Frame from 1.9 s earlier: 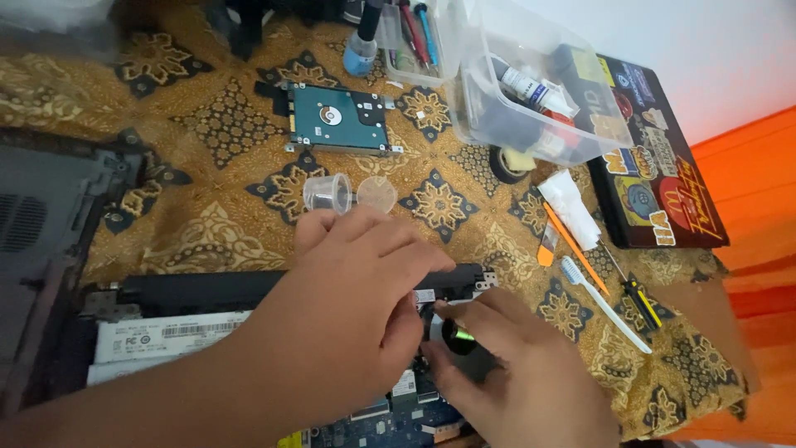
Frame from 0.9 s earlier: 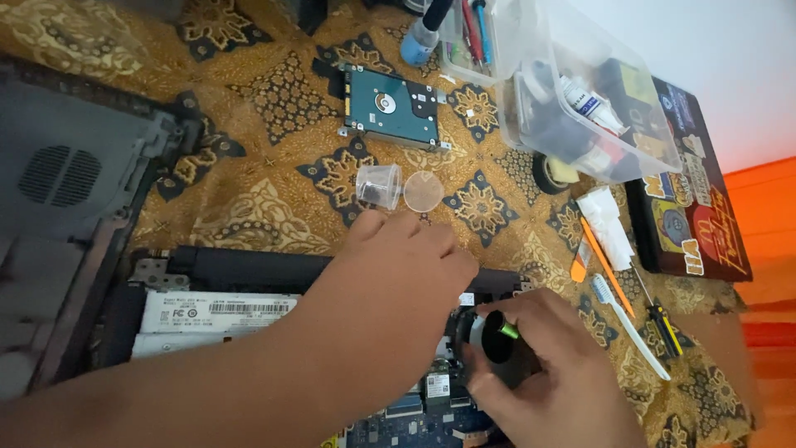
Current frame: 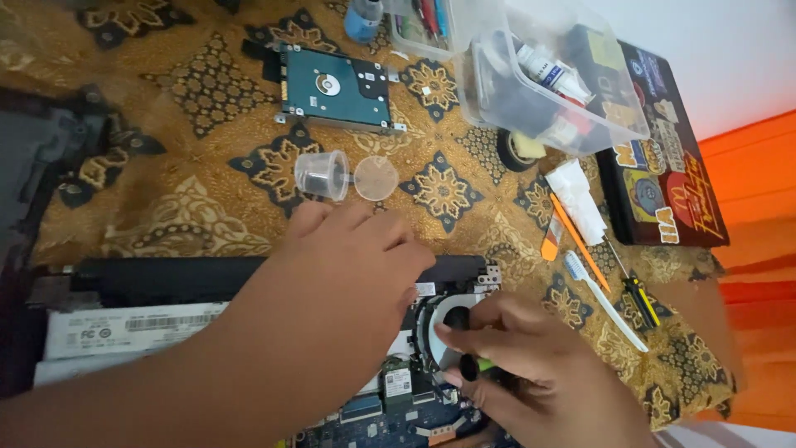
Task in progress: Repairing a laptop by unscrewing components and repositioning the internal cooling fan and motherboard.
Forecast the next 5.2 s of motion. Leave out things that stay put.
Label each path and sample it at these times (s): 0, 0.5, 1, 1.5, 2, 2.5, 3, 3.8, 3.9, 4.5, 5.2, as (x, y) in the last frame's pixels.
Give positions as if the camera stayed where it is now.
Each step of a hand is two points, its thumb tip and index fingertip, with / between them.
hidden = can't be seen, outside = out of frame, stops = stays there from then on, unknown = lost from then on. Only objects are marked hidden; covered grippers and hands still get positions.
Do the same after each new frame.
green precision screwdriver with black cap: (479, 365) (476, 350) (637, 203) (490, 171) (454, 200) (449, 226) (427, 237) (424, 228) (424, 228) (425, 227) (451, 211)
small clear plastic cup with hinged lid: (322, 174) (322, 174) (322, 174) (332, 179) (333, 201) (338, 204) (339, 203) (341, 206) (342, 206) (342, 203) (344, 192)
left hand: (410, 293)/(407, 288) (408, 295)/(415, 290) (412, 303)/(419, 282) (356, 193)/(390, 125) (343, 220)/(355, 204) (343, 219)/(387, 195) (332, 221)/(386, 194) (332, 219)/(387, 188) (331, 217)/(390, 192) (328, 218)/(390, 192) (349, 215)/(374, 167)
right hand: (453, 377)/(432, 331) (453, 375)/(433, 311) (590, 223)/(548, 213) (480, 176)/(467, 163) (435, 201)/(420, 185) (426, 229)/(420, 211) (408, 237)/(390, 215) (406, 230)/(389, 209) (405, 231)/(388, 208) (403, 230)/(387, 208) (441, 209)/(424, 198)

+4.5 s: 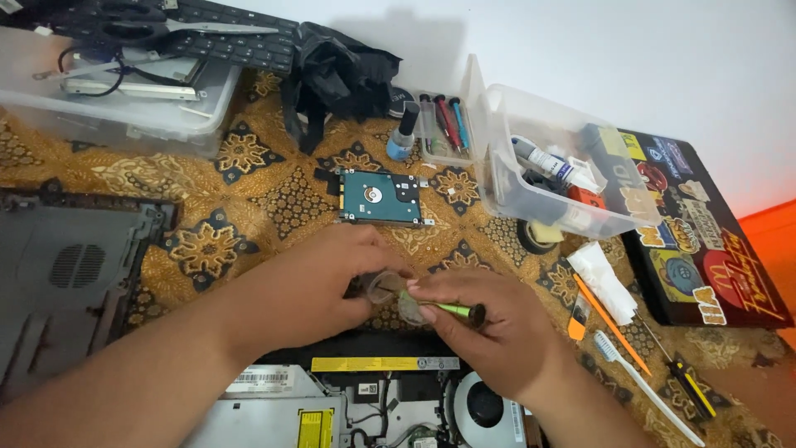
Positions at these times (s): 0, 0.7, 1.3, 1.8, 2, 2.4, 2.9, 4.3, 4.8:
green precision screwdriver with black cap: (445, 306) (465, 293) (486, 282) (480, 287) (478, 295) (484, 292) (617, 275) (569, 335) (556, 331)
left hand: (369, 297)/(419, 276) (385, 295)/(407, 255) (404, 311)/(404, 291) (406, 305)/(407, 297) (403, 312)/(398, 311) (399, 307)/(405, 297) (405, 331)/(419, 288) (485, 447)/(481, 420) unknown
right hand: (427, 308)/(414, 290) (457, 291)/(444, 282) (491, 280)/(475, 275) (479, 284)/(460, 281) (473, 295)/(460, 292) (475, 293)/(455, 288) (620, 274)/(583, 266) (553, 332)/(539, 342) (534, 328)/(527, 328)

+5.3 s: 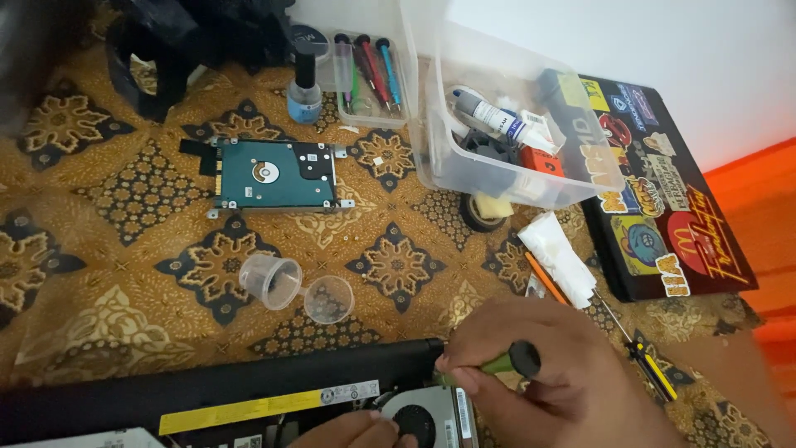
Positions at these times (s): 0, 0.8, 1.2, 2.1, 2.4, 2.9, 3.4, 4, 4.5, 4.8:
green precision screwdriver with black cap: (495, 365) (480, 339) (490, 367) (473, 387) (483, 402) (487, 365) (481, 355) (481, 359) (481, 380) (483, 371)
right hand: (458, 367)/(452, 360) (457, 365)/(462, 268) (456, 378)/(467, 362) (467, 375)/(467, 361) (452, 400)/(459, 368) (490, 370)/(468, 352) (470, 359)/(461, 355) (449, 373)/(453, 301) (465, 384)/(468, 348) (477, 379)/(463, 322)

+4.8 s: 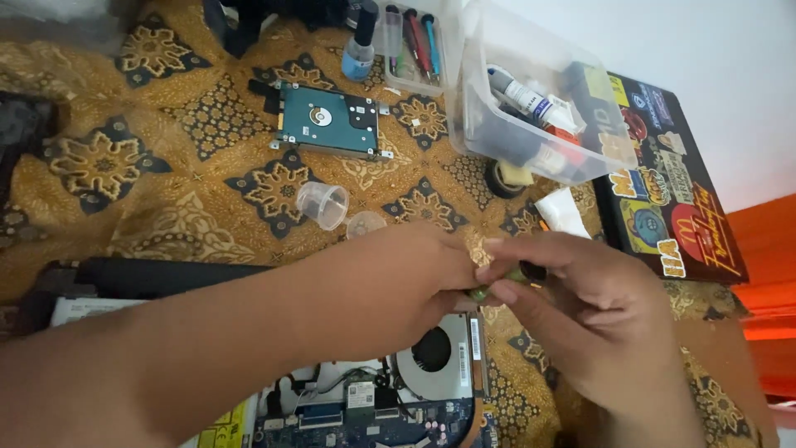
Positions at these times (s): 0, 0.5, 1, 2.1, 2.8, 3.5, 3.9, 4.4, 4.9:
green precision screwdriver with black cap: (507, 280) (506, 284) (512, 293) (506, 278) (515, 291) (505, 278) (531, 276) (483, 325) (493, 290)
left hand: (467, 301)/(455, 315) (479, 309)/(457, 308) (488, 312)/(459, 313) (483, 305)/(429, 311) (479, 306)/(446, 327) (477, 302)/(441, 301) (429, 282)/(447, 296) (434, 292)/(456, 279) (443, 276)/(465, 272)
right hand: (500, 290)/(495, 236) (498, 299)/(503, 259) (486, 300)/(505, 292) (495, 292)/(490, 277) (484, 289)/(516, 290) (478, 279)/(508, 294) (526, 255)/(540, 285) (455, 323)/(448, 323) (452, 372)/(461, 331)

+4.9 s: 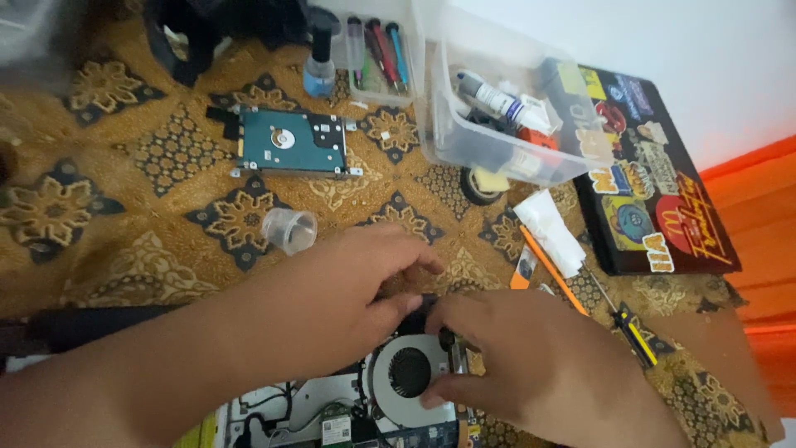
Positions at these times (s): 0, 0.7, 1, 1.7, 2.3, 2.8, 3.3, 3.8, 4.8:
green precision screwdriver with black cap: (463, 307) (473, 251) (405, 281) (360, 287) (364, 284) (387, 275) (436, 253) (421, 266) (405, 335)
small clear plastic cup with hinged lid: (290, 230) (289, 233) (299, 245) (311, 248) (312, 250) (309, 244) hidden hidden hidden
left hand: (411, 296)/(436, 289) (305, 278)/(323, 183) (298, 279)/(320, 222) (297, 270)/(335, 226) (294, 269)/(335, 224) (297, 275)/(331, 219) (326, 298)/(347, 264) (335, 300)/(346, 281) (299, 237)/(305, 245)
right hand: (431, 392)/(441, 347) (468, 266)/(454, 235) (410, 301)/(393, 273) (377, 313)/(351, 282) (385, 303)/(353, 276) (398, 292)/(381, 259) (467, 250)/(450, 242) (453, 266)/(433, 253) (438, 396)/(417, 323)

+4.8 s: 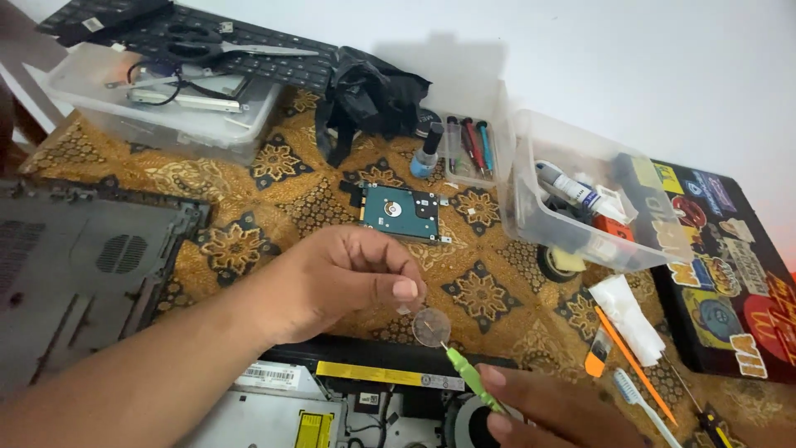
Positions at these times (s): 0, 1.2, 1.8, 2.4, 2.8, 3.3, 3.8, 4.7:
green precision screwdriver with black cap: (481, 389) (518, 376) (544, 404) (522, 391) (517, 388) (515, 400) (510, 387) (507, 389)
left hand: (414, 289)/(416, 296) (424, 300)/(433, 295) (418, 394)/(430, 370) stops
right hand: outside/(493, 381) (548, 426)/(519, 365) (555, 393)/(545, 392) (524, 378)/(513, 381) (520, 378)/(507, 378) (509, 390)/(496, 393) (490, 380)/(492, 379) (490, 384)/(489, 377)

